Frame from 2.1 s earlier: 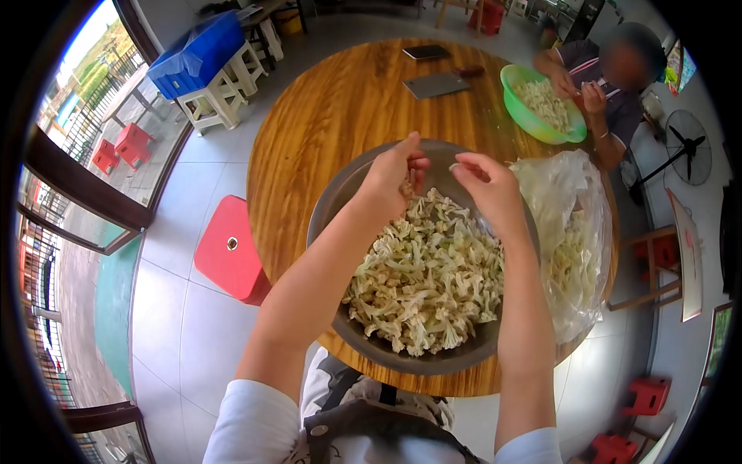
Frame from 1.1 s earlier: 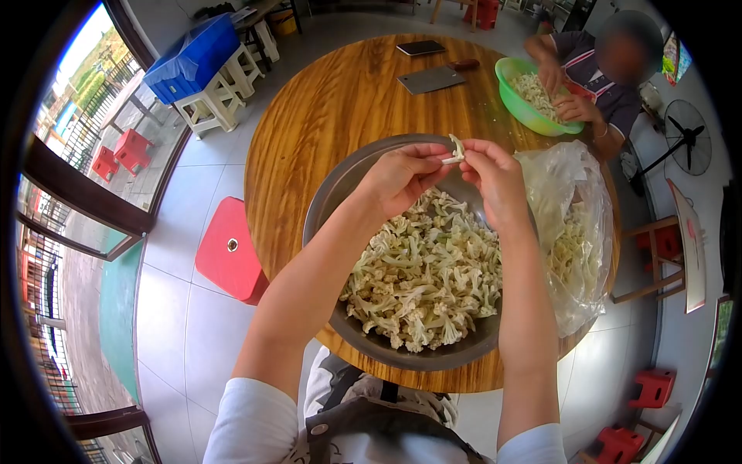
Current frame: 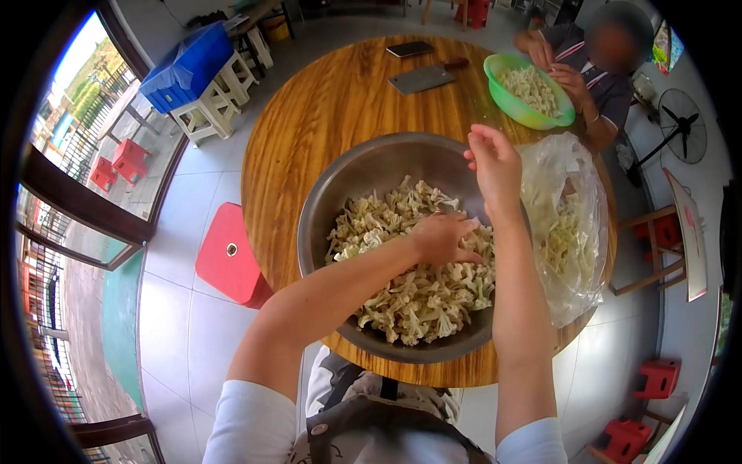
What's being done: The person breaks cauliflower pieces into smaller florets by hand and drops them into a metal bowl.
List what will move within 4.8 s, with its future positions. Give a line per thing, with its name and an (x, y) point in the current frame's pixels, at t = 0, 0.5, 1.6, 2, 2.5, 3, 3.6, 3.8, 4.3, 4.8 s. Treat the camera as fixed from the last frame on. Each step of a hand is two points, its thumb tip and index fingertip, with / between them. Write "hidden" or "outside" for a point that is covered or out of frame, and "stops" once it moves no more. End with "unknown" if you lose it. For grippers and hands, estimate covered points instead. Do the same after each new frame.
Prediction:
handful of cauliflower pieces: hidden hidden (430, 163) (414, 163) (422, 165) (415, 169) (416, 174) (408, 163) (411, 162) (406, 167)
left hand: (477, 259)/(475, 226) (477, 267)/(480, 242) (419, 139)/(438, 149) (403, 131)/(431, 138) (418, 126)/(442, 138) (421, 125)/(435, 142) (420, 135)/(435, 147) (404, 132)/(419, 141) (409, 130)/(421, 143) (401, 133)/(418, 141)
right hand: (473, 135)/(471, 129) (468, 138)/(466, 132) (466, 130)/(437, 139) (430, 144)/(426, 136) (420, 149)/(434, 132) (448, 141)/(435, 134) (468, 129)/(463, 125) (454, 142)/(452, 138) (431, 147)/(430, 149) (447, 145)/(439, 138)

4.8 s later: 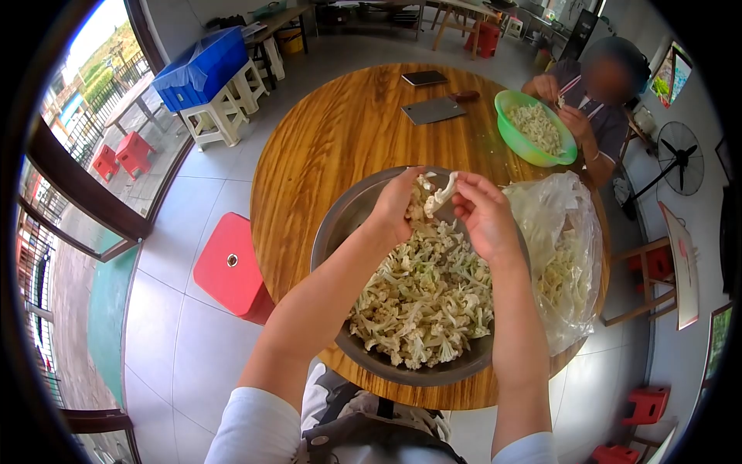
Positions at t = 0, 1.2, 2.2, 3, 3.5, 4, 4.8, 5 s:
left hand: (420, 168)/(434, 176) (440, 173)/(443, 186) (441, 178)/(447, 189) (421, 167)/(427, 180) (440, 172)/(445, 191) (443, 175)/(451, 186) (428, 163)/(434, 177) (436, 169)/(437, 182)
right hand: (463, 184)/(456, 176) (473, 179)/(462, 180) (470, 180)/(460, 176) (453, 183)/(445, 177) (444, 187)/(442, 182) (470, 175)/(464, 177) (452, 184)/(452, 180) (450, 187)/(451, 181)

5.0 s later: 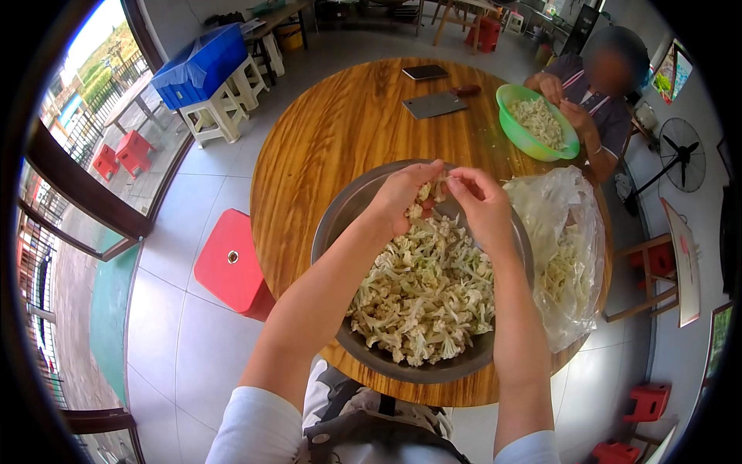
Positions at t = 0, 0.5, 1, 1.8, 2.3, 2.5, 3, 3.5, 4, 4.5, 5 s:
left hand: (438, 163)/(439, 176) (427, 150)/(431, 163) (450, 173)/(449, 194) (441, 182)/(448, 185) (455, 179)/(454, 182) (448, 167)/(445, 171) (446, 171)/(444, 176) (443, 174)/(441, 184) (447, 173)/(447, 184) (447, 173)/(448, 183) (438, 162)/(439, 176)
right hand: (452, 182)/(453, 175) (455, 188)/(456, 188) (453, 180)/(444, 183) (453, 181)/(449, 181) (478, 172)/(479, 166) (464, 179)/(464, 173) (453, 181)/(455, 174) (456, 183)/(455, 174) (457, 182)/(456, 177) (463, 180)/(461, 177) (482, 176)/(479, 178)

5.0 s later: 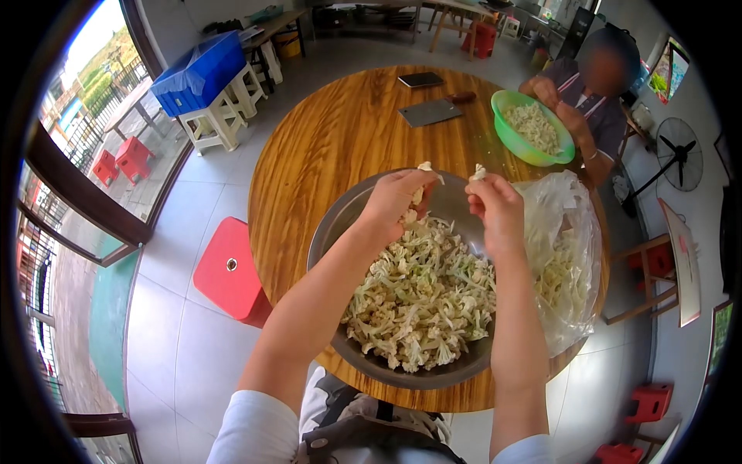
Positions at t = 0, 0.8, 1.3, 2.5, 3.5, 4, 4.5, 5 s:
handful of cauliflower pieces: (414, 202) (417, 204) (393, 188) (425, 187) (431, 195) (429, 195) hidden hidden
left hand: (431, 171)/(431, 185) (418, 171)/(429, 184) (382, 161)/(393, 170) (409, 160)/(428, 176) (435, 178)/(438, 182) (431, 170)/(436, 190) (402, 150)/(423, 168) (464, 243)/(462, 240)
right hand: (475, 184)/(471, 186) (462, 179)/(451, 183) (425, 204)/(425, 179) (448, 185)/(446, 179) (442, 194)/(443, 180) (441, 197)/(441, 179) (452, 187)/(456, 179) (488, 171)/(485, 167)

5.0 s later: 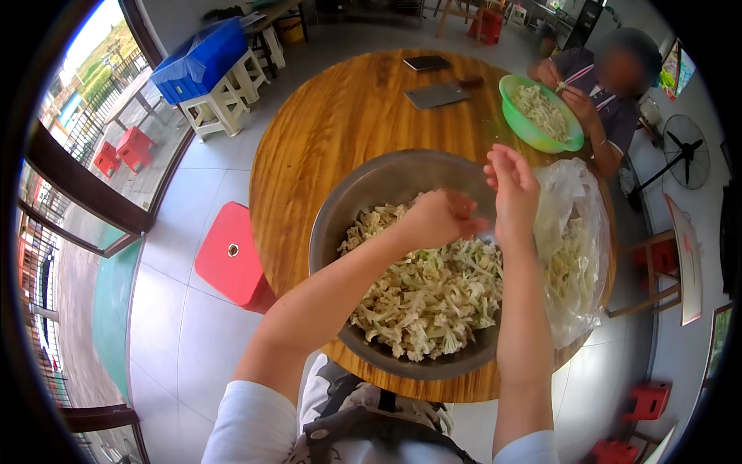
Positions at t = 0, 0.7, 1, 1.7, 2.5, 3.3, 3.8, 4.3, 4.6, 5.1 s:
handful of cauliflower pieces: hidden hidden hidden hidden hidden (447, 213) (414, 186) (419, 187) (427, 194) (424, 191)
left hand: (473, 228)/(471, 225) (451, 251)/(450, 253) (459, 252)/(456, 254) (504, 277)/(502, 256) (504, 280)/(507, 267) (466, 192)/(468, 187) (406, 151)/(418, 157) (427, 157)/(429, 165) (432, 162)/(440, 173) (424, 158)/(434, 166)
right hand: (500, 153)/(496, 149) (528, 151)/(521, 149) (528, 151)/(521, 151) (520, 151)/(511, 150) (520, 153)/(512, 150) (519, 153)/(509, 151) (437, 173)/(424, 177) (441, 173)/(442, 165) (444, 175)/(443, 173) (484, 165)/(478, 157)

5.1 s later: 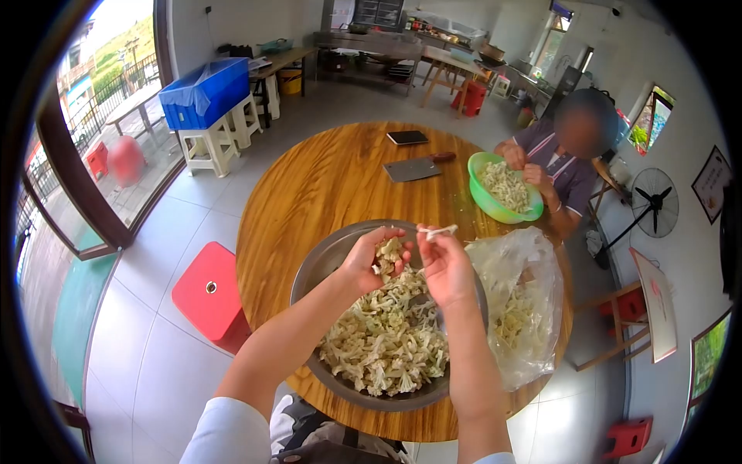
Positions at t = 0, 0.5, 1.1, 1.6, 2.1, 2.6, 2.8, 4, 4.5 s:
left hand: (391, 228)/(399, 235) (388, 223)/(389, 230) (408, 235)/(412, 249) (396, 238)/(401, 248) (397, 238)/(400, 247) (397, 237)/(400, 248) (397, 236)/(400, 247) (388, 228)/(388, 237) (389, 230)/(389, 237)
right hand: (439, 235)/(434, 229) (441, 230)/(436, 227) (416, 239)/(412, 242) (389, 248)/(393, 248) (392, 252)/(394, 253) (391, 253)/(394, 254) (391, 253)/(395, 254) (412, 238)/(419, 231) unknown

